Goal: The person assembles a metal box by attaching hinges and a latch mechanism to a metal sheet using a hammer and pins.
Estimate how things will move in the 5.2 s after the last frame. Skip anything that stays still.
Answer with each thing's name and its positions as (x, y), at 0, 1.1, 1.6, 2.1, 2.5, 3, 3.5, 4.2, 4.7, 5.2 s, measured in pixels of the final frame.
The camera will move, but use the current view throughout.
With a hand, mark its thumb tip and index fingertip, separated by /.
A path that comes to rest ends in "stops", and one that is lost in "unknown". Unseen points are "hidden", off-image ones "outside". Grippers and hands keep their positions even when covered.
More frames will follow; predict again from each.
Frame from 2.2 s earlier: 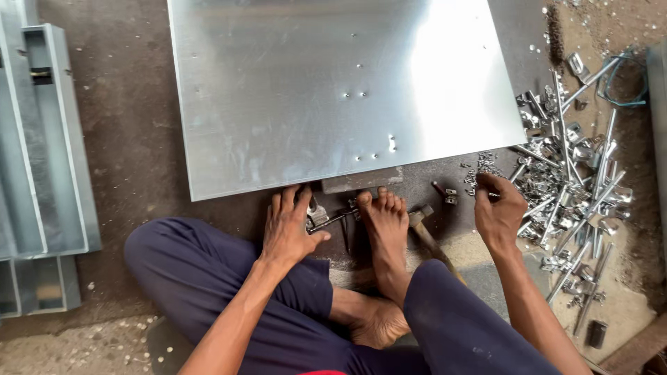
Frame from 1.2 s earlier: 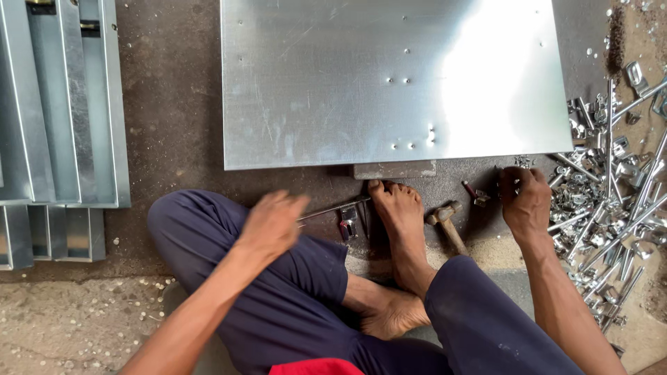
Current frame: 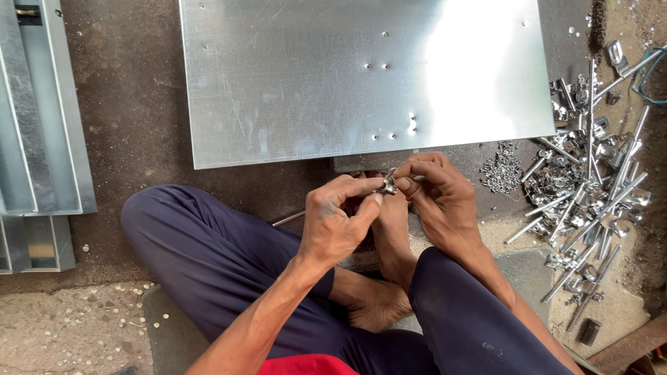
shallow sheet-metal tray panel: (365, 60) (365, 60) (351, 43) outside (472, 50) (341, 6) (338, 5) (350, 30) (352, 39) (342, 40)
rectangular steel anvil block: (370, 161) (370, 161) (370, 161) (370, 161) (370, 161) (374, 157) (378, 154) hidden hidden (316, 168)
small steel guide bracket: (388, 185) (382, 144) (380, 138) hidden hidden hidden hidden hidden hidden hidden
left hand: (376, 197)/(381, 182) (373, 147)/(373, 149) (238, 158)/(245, 155) (503, 197)/(516, 230) (340, 150)/(337, 148) (374, 114)/(370, 135) (345, 95)/(350, 100) (365, 133)/(365, 131) (364, 149)/(364, 149) (364, 151)/(364, 145)
right hand: (397, 184)/(397, 174) (391, 167)/(388, 136) (374, 166)/(376, 139) outside (501, 110)/(474, 118) (433, 135)/(388, 122) (352, 185)/(391, 116) (424, 138)/(441, 123) (436, 140)/(439, 144) (447, 226)/(459, 214)

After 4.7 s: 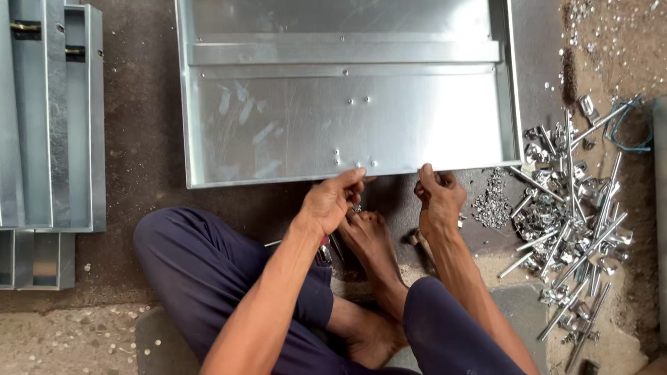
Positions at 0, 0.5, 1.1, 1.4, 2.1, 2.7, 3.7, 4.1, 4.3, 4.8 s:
shallow sheet-metal tray panel: (349, 81) (341, 82) (347, 82) (345, 93) (345, 98) (356, 90) (389, 83) (389, 87) (390, 76) (390, 70)
wooden-handled hammer: (423, 250) (423, 250) (454, 273) (424, 222) (551, 293) (464, 165) (452, 182) (585, 275) (473, 180) (453, 222)
left hand: (360, 175)/(361, 175) (361, 177)/(361, 173) (364, 187)/(353, 169) (366, 187)/(356, 170) (362, 188)/(349, 169) (347, 177)/(339, 166) (371, 170)/(361, 154) (370, 171)/(360, 158) (367, 167)/(356, 149) (373, 168)/(366, 183)
right hand: (425, 168)/(428, 173) (440, 249)/(451, 239) (466, 303)/(475, 292) (443, 268)/(445, 265) (449, 270)/(447, 254) (442, 215)/(455, 230) (447, 244)/(442, 250) (464, 251)/(457, 257) (458, 247)/(451, 253) (448, 262)/(456, 264)

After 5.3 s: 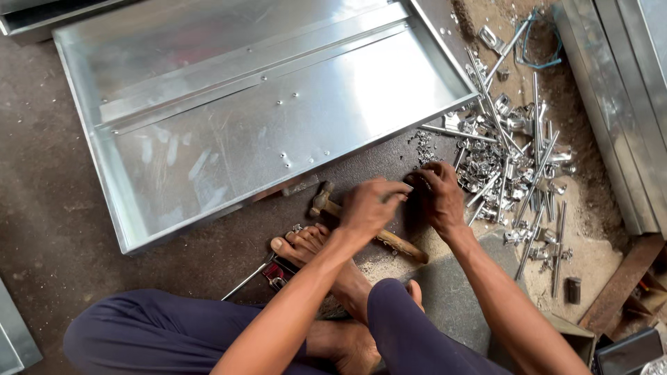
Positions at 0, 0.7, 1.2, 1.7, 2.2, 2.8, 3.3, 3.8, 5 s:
small square steel catch: (384, 194) (359, 178) (359, 174) (354, 172) (354, 179) (354, 190) (349, 196) (348, 217) outside
dark red metal punch: (391, 183) (399, 162) (394, 165) (389, 167) (396, 183) stops
left hand: (396, 197)/(404, 192) (357, 187)/(353, 178) (358, 183)/(356, 181) (334, 251)/(330, 234) (346, 188)/(361, 170) (351, 196)/(352, 181) (348, 207)/(347, 192) (335, 224)/(330, 190) unknown
right hand: (414, 182)/(418, 171) (402, 161)/(404, 156) (383, 172)/(378, 168) (376, 190)/(371, 182) (387, 184)/(389, 180) (376, 192)/(372, 187) (368, 200)/(372, 199) (351, 218)/(350, 210) outside

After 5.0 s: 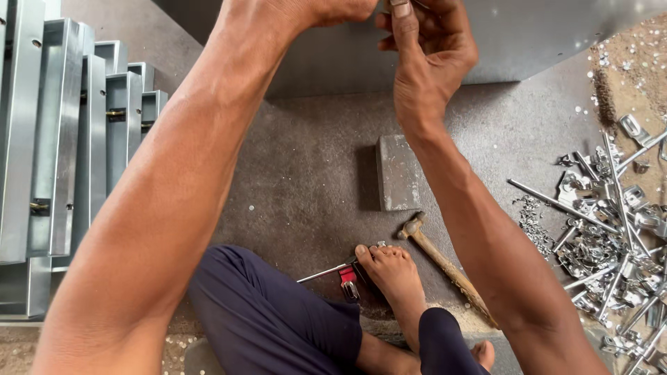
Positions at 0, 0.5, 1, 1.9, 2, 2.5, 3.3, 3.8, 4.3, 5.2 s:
shallow sheet-metal tray panel: hidden hidden (425, 11) (442, 130) (436, 127) (408, 153) (429, 166) (425, 168) (423, 162) (451, 139)
wooden-handled hammer: (444, 267) (444, 267) (444, 267) (444, 267) (444, 267) (444, 267) (472, 269) (510, 269) (456, 273) (485, 336)
rectangular steel anvil block: (399, 172) (399, 172) (399, 172) hidden hidden hidden hidden hidden hidden (409, 233)
small square steel catch: (397, 3) outside hidden hidden hidden hidden hidden hidden hidden hidden
right hand: (406, 7)/outside outside (440, 66)/(442, 47) (469, 194)/(466, 195) (475, 196)/(482, 195) (475, 298)/(493, 283) (484, 317)/(478, 328) (509, 326)/(505, 321) (487, 325)/(488, 339) (388, 232)/(395, 204)

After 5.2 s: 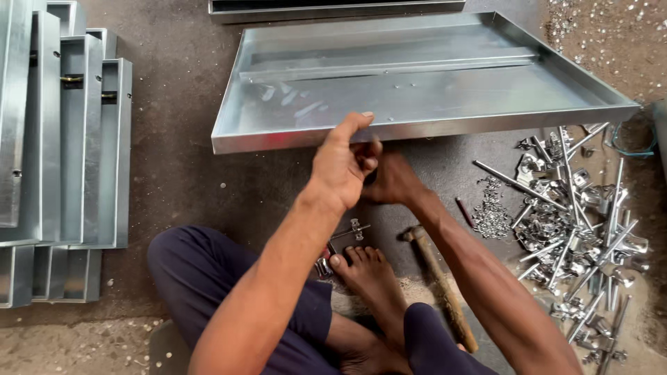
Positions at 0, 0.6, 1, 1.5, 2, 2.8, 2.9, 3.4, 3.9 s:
shallow sheet-metal tray panel: (401, 78) (387, 94) (390, 94) (395, 106) (388, 112) (397, 112) (401, 109) (401, 110) (395, 83)
wooden-handled hammer: (441, 282) (441, 282) (441, 282) (441, 282) (453, 265) (411, 214) (450, 202) (577, 300) (440, 223)
rectangular steel anvil block: (370, 179) (373, 181) (358, 191) stops
left hand: (360, 121)/(362, 125) (366, 176)/(360, 174) (346, 216)/(332, 180) (266, 144)/(240, 146) (308, 168)/(286, 167) (307, 168)/(282, 158) (309, 166)/(284, 155) (309, 166)/(287, 161) (306, 166)/(277, 116)
right hand: (353, 185)/(358, 159) (383, 177)/(384, 158) (385, 171)/(387, 154) (406, 201)/(408, 179) (467, 294)/(470, 293) (438, 252)/(433, 272) (448, 249)/(441, 264) (455, 266)/(448, 276) (451, 256)/(459, 256)

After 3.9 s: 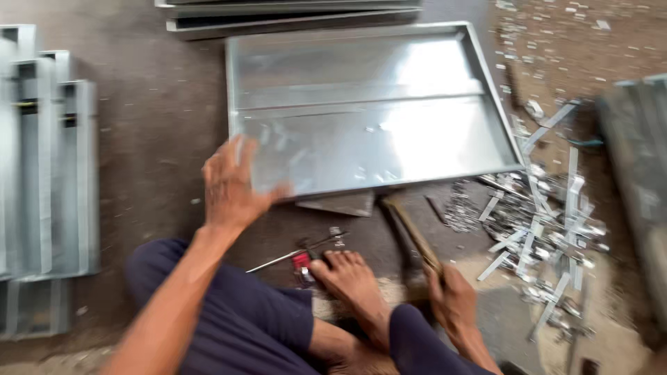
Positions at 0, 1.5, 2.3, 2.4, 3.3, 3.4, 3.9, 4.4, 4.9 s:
shallow sheet-metal tray panel: (365, 109) (291, 196) (363, 134) (361, 140) (355, 157) stops
wooden-handled hammer: (417, 240) hidden (390, 277) (390, 277) (390, 277) hidden hidden hidden hidden
steel latch rod with bracket: (296, 253) hidden (275, 265) (267, 268) (366, 204) (352, 193) (340, 159) (332, 152) (313, 150)
small steel guide bracket: hidden (225, 82) (233, 100) (233, 105) (278, 158) stops
small square steel catch: hidden (224, 117) (243, 114) (243, 119) (287, 180) (287, 180) (287, 180) (287, 180) hidden
left hand: (284, 193)/(253, 147) (132, 247)/(162, 223) (335, 243)/(337, 237) (324, 245)/(327, 238) (399, 205)/(399, 203) (407, 191)/(406, 192) (382, 165)/(382, 160) (366, 151)/(370, 153) (336, 159)/(334, 150)
right hand: (430, 270)/(438, 269) (418, 226)/(422, 217) (451, 235)/(427, 196) (438, 236)/(419, 202) (477, 222)/(488, 200) (471, 226)/(477, 207) (481, 219)/(481, 215) (481, 216)/(484, 210) (458, 152)/(454, 157)

